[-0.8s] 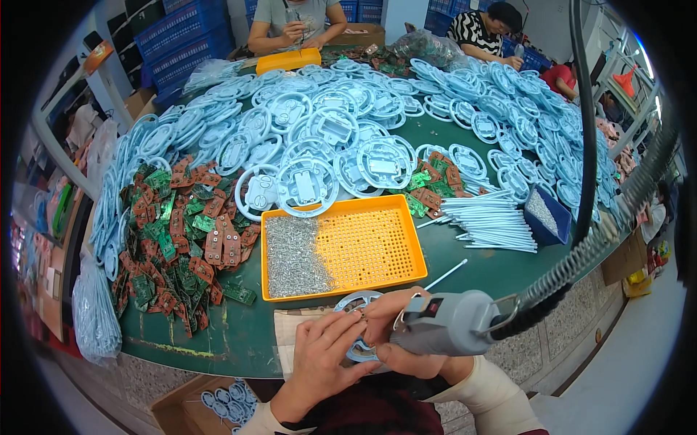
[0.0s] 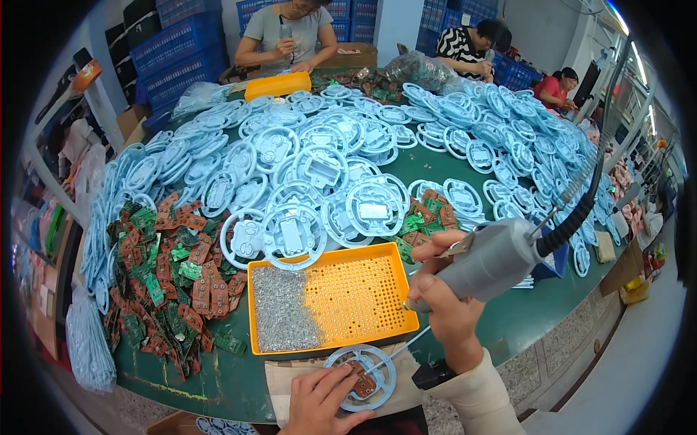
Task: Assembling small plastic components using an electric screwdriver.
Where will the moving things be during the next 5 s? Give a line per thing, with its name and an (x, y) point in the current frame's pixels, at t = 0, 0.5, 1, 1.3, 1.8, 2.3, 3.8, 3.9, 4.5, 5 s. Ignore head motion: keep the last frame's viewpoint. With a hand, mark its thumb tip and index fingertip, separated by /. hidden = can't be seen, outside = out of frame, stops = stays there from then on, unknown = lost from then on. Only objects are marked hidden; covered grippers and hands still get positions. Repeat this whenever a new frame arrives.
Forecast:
gray electric screwdriver: (485, 262) (456, 219) (447, 221) (445, 224) (449, 226) (445, 223) (440, 354) (440, 354) (431, 365) (427, 388)
right hand: (418, 279)/(438, 236) (405, 232)/(424, 196) (395, 234)/(414, 198) (398, 237)/(415, 204) (394, 239)/(414, 201) (392, 238)/(409, 203) (369, 386)/(378, 343) (369, 386)/(378, 343) (357, 396)/(364, 352) (358, 407)/(352, 387)

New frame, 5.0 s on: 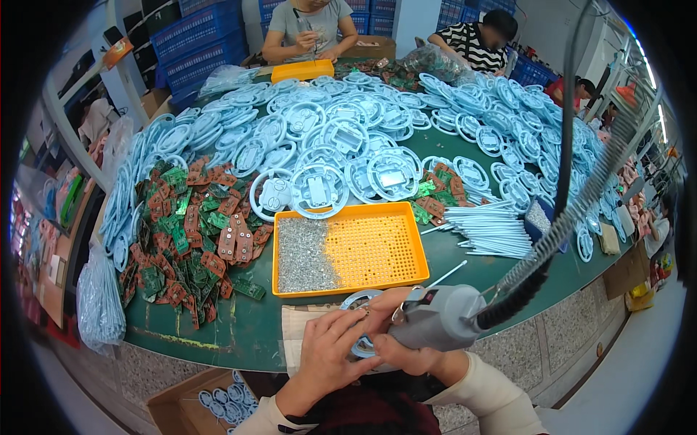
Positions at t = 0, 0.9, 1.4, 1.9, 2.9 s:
gray electric screwdriver: (438, 320) (520, 280) (526, 289) (525, 303) (512, 296)
light blue plastic wheel cover: (273, 194) (276, 198) (250, 287) (298, 341) (370, 324)
left hand: (376, 357)/(371, 319) (258, 199)/(253, 182) (238, 268)/(247, 254) (306, 359)/(290, 329) (370, 348)/(375, 313)
right hand: (372, 342)/(369, 312) (469, 307)/(477, 253) (477, 318)/(480, 264) (464, 342)/(473, 283) (460, 328)/(467, 282)

